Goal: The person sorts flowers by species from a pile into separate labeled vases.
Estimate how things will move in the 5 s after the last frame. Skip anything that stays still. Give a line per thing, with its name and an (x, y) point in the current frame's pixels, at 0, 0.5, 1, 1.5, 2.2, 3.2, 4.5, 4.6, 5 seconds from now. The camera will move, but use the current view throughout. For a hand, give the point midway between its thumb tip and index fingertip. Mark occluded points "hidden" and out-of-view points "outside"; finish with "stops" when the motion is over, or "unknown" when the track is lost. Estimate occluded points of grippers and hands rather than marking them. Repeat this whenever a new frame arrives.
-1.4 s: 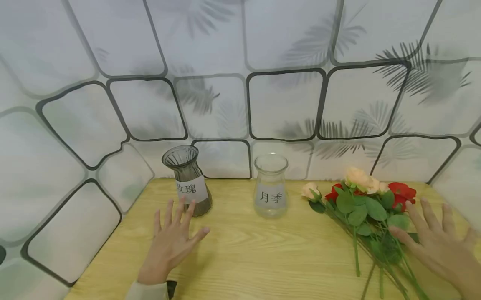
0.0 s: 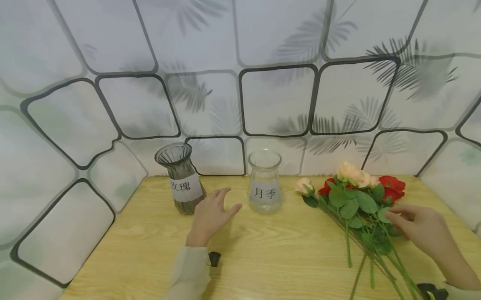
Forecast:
peach rose with short green stem: (345, 197) (345, 197) (345, 197) (345, 197) (345, 197) (344, 196) (350, 191) (350, 190) (348, 185)
left hand: (236, 197) (247, 189) (253, 186) (258, 186) stops
right hand: (383, 212) (371, 214) (363, 214) (362, 213) (351, 221) (346, 229) (350, 214) (351, 213) (349, 207)

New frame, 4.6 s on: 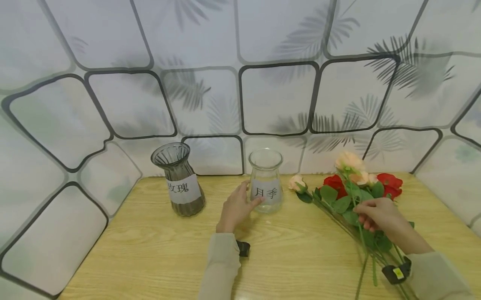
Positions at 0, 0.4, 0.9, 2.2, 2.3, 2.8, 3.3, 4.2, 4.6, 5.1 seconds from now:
peach rose with short green stem: (351, 188) (350, 183) (348, 177) (356, 164) (356, 165) (356, 165) (354, 167) (356, 159) (354, 154) (336, 139)
right hand: (352, 212) (351, 205) (344, 199) (336, 186) (335, 185) (333, 180) (327, 177) (323, 163) (313, 160) (293, 158)

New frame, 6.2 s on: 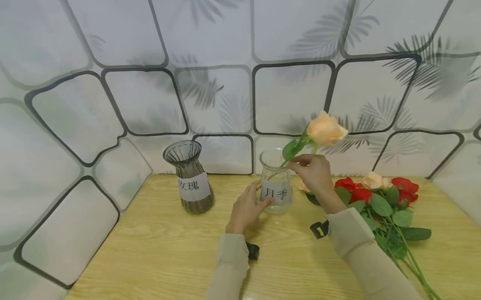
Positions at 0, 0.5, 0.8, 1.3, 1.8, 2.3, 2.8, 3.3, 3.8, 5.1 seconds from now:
peach rose with long dark stem: (313, 198) (313, 198) (313, 198) (313, 198) (313, 198) (313, 198) (313, 198) (326, 204) (324, 204) (332, 190)
right hand: (288, 162) (305, 174) (315, 177) (328, 186) (340, 200) (347, 210) (354, 221) (353, 225) (352, 226) (351, 213)

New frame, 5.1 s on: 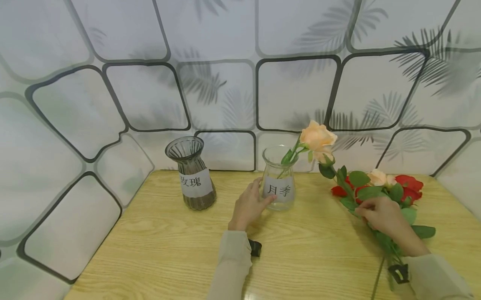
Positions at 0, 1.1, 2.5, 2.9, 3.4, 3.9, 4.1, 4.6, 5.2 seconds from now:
peach rose with long dark stem: (343, 190) (365, 183) (390, 179) (399, 179) (406, 175) (401, 170) (396, 168) (385, 162) (374, 150)
right hand: (355, 211) (351, 208) (355, 193) (354, 184) (350, 174) (345, 166) (341, 164) (332, 159) (319, 152)

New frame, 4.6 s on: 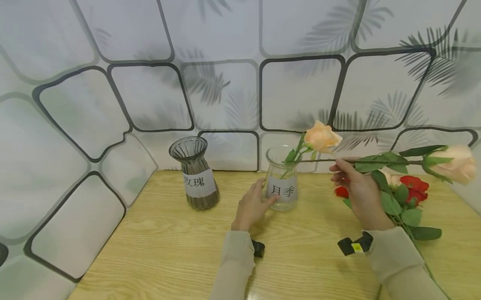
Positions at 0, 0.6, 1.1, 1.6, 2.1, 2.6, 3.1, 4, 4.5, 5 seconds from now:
peach rose with long dark stem: (391, 163) (379, 150) (361, 139) (335, 137) (322, 132) (320, 132) (313, 134) (288, 140) (280, 138) (278, 142)
right hand: (337, 159) (323, 153) (313, 151) (300, 157) (299, 158) (303, 152) (301, 157) (290, 154) (280, 154) (284, 155)

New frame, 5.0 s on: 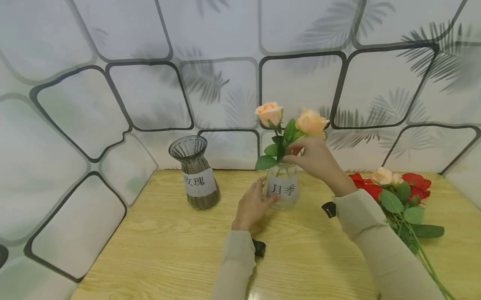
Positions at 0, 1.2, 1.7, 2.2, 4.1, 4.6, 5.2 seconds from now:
peach rose with leafy green stem: (394, 200) (394, 200) (394, 200) (394, 200) (394, 200) (393, 200) (403, 197)
right hand: (285, 154) (353, 177) (375, 182) (396, 189) unknown

